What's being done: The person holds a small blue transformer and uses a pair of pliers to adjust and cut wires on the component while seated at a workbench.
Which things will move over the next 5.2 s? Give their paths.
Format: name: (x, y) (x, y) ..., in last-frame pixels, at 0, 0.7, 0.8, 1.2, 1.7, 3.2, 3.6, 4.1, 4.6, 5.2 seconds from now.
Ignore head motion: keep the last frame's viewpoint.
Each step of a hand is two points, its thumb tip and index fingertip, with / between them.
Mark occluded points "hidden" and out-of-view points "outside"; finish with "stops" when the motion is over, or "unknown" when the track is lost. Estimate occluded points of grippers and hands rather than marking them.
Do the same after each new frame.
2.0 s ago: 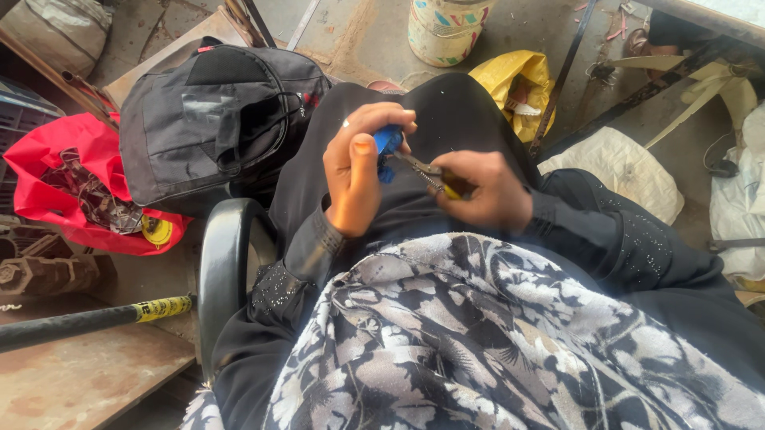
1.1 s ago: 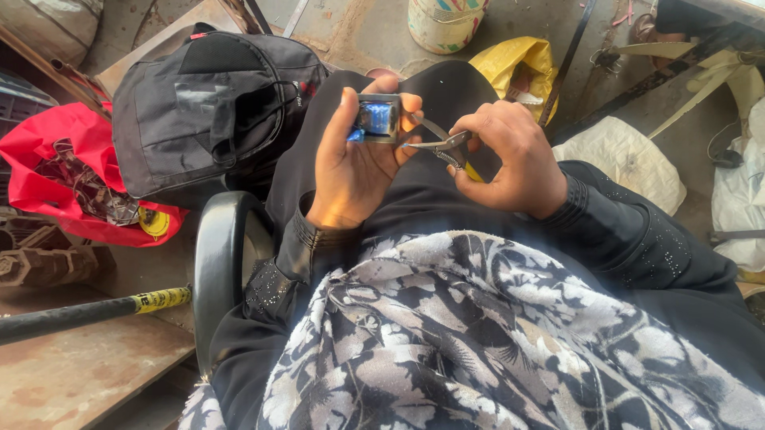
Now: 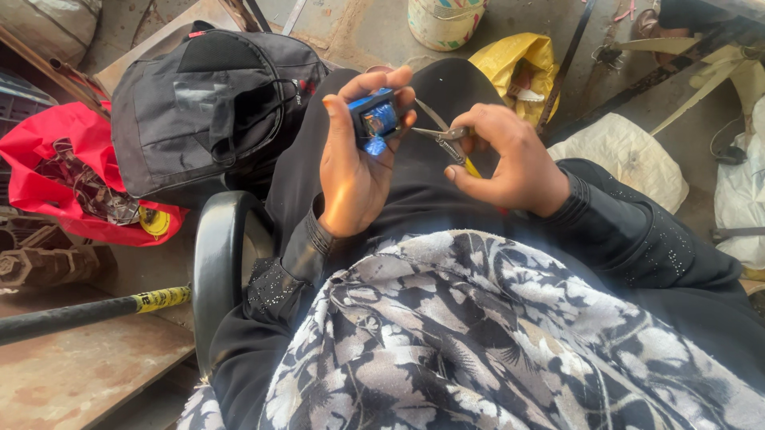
small blue transformer: (375, 118) (382, 135) (383, 137) (367, 136) (370, 110) (415, 136) (387, 115) (387, 122) (394, 126) (386, 126)
pliers with yellow and red handles: (457, 140) (442, 155) (442, 158) (433, 173) (441, 156) (470, 167) (485, 153) (464, 150) (454, 156) (456, 149)
left hand: (328, 101)/(384, 84) (342, 126)/(391, 106) (344, 127)/(392, 110) (317, 102)/(375, 118) (326, 96)/(365, 66) (388, 134)/(440, 113) (364, 109)/(405, 87) (350, 103)/(407, 74) (367, 109)/(409, 90) (349, 97)/(404, 83)
right hand: (451, 172)/(455, 135) (441, 177)/(439, 154) (443, 176)/(441, 157) (443, 195)/(431, 190) (448, 179)/(444, 149) (468, 202)/(456, 202) (470, 177)/(460, 156) (471, 167)/(473, 126) (467, 172)/(465, 131) (467, 166)/(469, 133)

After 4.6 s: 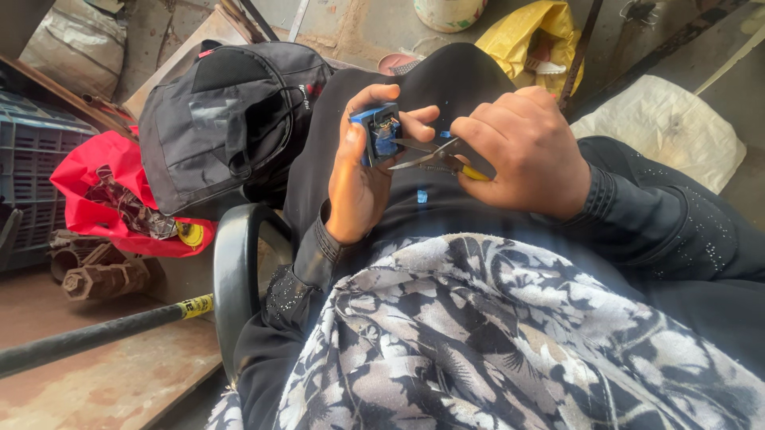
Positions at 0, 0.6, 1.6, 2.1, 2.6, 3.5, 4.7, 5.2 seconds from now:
small blue transformer: (379, 133) (372, 132) (391, 131) (384, 132) (391, 144) (401, 144) (361, 116) (355, 91)
pliers with yellow and red handles: (447, 154) (456, 144) (473, 140) (464, 160) (455, 164) (513, 115) outside outside
left hand: (348, 119)/(391, 93) (329, 109)/(387, 86) (378, 122)/(403, 100) (354, 130)/(399, 92) (431, 178)/(367, 98) (424, 178)/(378, 111) (343, 121)/(364, 91) (336, 88)/(357, 73)
right hand: (464, 169)/(455, 128) (463, 162)/(460, 129) (473, 159)/(467, 128) (465, 190)/(454, 154) (474, 183)/(468, 141) (522, 112)/(532, 73) unknown

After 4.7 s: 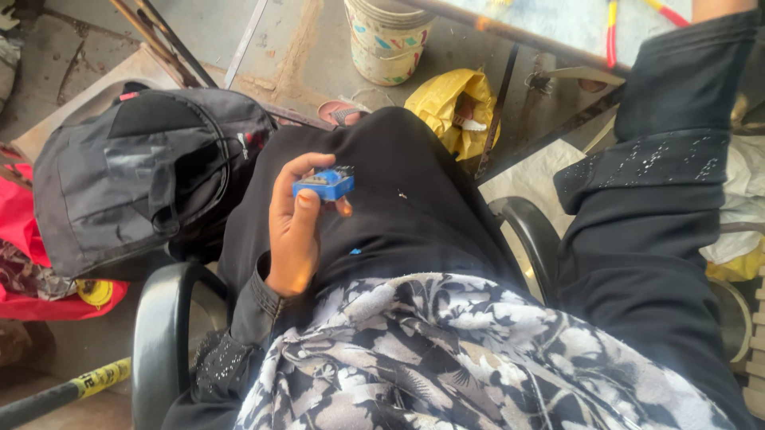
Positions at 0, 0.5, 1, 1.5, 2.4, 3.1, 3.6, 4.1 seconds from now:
small blue transformer: (325, 184) (317, 155) (312, 148) (301, 131) (286, 193) (306, 220) (314, 239) (300, 244)
pliers with brown handles: hidden hidden hidden hidden (358, 228) (361, 242) (366, 247) (364, 240)
left hand: (309, 192)/(327, 159) (300, 155)/(318, 137) (287, 147)/(313, 135) (261, 136)/(298, 115) (265, 204)/(278, 169) (292, 239)/(297, 178) (299, 259)/(306, 189) (300, 266)/(300, 202)

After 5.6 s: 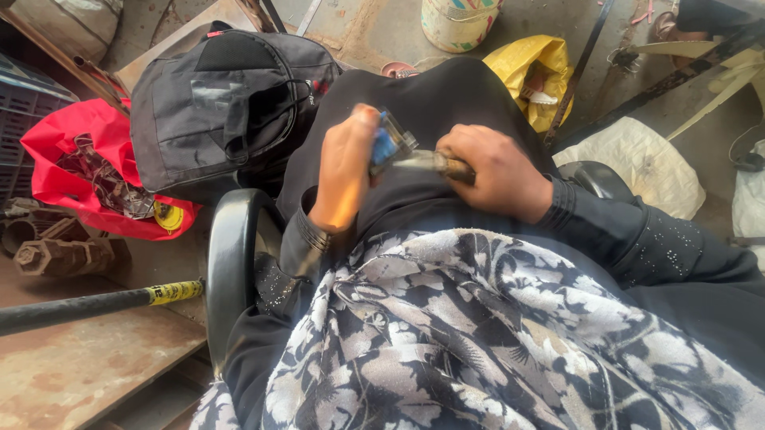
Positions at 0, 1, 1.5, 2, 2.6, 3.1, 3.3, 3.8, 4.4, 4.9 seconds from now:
small blue transformer: (386, 143) (376, 107) (390, 118) (376, 113) (385, 130) (388, 132) (384, 143) (350, 135) (279, 114) (282, 128)
pliers with yellow and red handles: outside outside outside outside (508, 128) (424, 175) (423, 183) (389, 175) (341, 154) (337, 167)
pliers with brown handles: (438, 162) (555, 10) outside outside stops
left hand: (367, 110)/(388, 141) (366, 109)/(370, 83) (388, 121)/(386, 90) (389, 126)/(367, 79) (402, 161)/(378, 95) (345, 137)/(400, 92) (338, 144)/(399, 103) (308, 139)/(358, 93) (224, 130)/(272, 60) (226, 143)/(271, 80)
right hand: (447, 175)/(446, 156) (520, 26)/outside unknown

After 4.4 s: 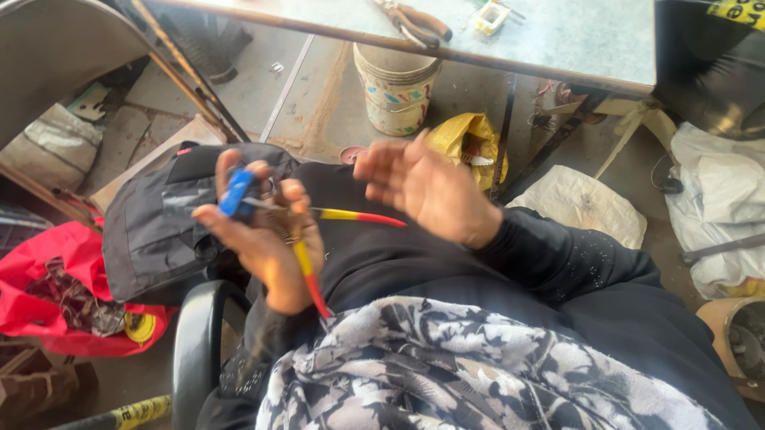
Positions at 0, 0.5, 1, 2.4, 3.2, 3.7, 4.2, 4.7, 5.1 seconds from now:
small blue transformer: (239, 195) (243, 206) (268, 210) (286, 194) (289, 194) (290, 225) (333, 249) (348, 241) (347, 232)
pliers with yellow and red handles: (294, 220) (292, 232) (318, 237) (320, 221) (312, 218) (311, 228) (334, 265) (348, 244) (341, 234)
left hand: (191, 214)/(230, 155) (194, 225)/(231, 170) (228, 240)/(261, 176) (269, 206)/(276, 169) (311, 199)/(277, 163) (296, 251)/(286, 190) (340, 282)/(345, 213) (388, 270)/(347, 200) (383, 251)/(340, 196)
right hand: (419, 136)/(360, 161) (575, 208)/(410, 262) (397, 198)/(344, 270) (373, 230)/(363, 226) (377, 222)/(358, 200) (371, 236)/(359, 215) (350, 257)/(340, 215) (376, 253)/(365, 235) (389, 233)/(386, 218)

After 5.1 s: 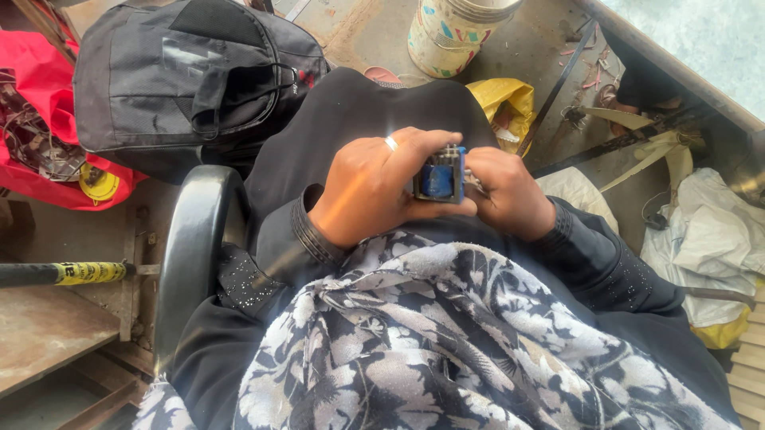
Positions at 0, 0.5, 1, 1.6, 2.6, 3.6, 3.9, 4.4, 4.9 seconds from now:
small blue transformer: (439, 177) (438, 158) (436, 146) (431, 150) (433, 154) (431, 170) (423, 173) (427, 171) (418, 168)
pliers with yellow and red handles: (473, 180) (472, 159) (467, 154) (465, 174) (486, 157) (480, 173) (476, 176) (476, 173) (467, 168)
left hand: (469, 211)/(451, 132) (472, 188)/(434, 132) (456, 174)/(430, 137) (447, 187)/(445, 119) (407, 114)/(448, 167) (436, 155)/(441, 173) (448, 165)/(433, 177) (439, 156)/(433, 181) (429, 145)/(426, 183)
right hand: (449, 190)/(450, 172) (457, 157)/(475, 156) (455, 159)/(467, 153) (450, 195)/(453, 193) (472, 167)/(491, 149) (477, 178)/(496, 160) (477, 183)/(495, 171) (474, 185)/(493, 164) (468, 176)/(489, 171)

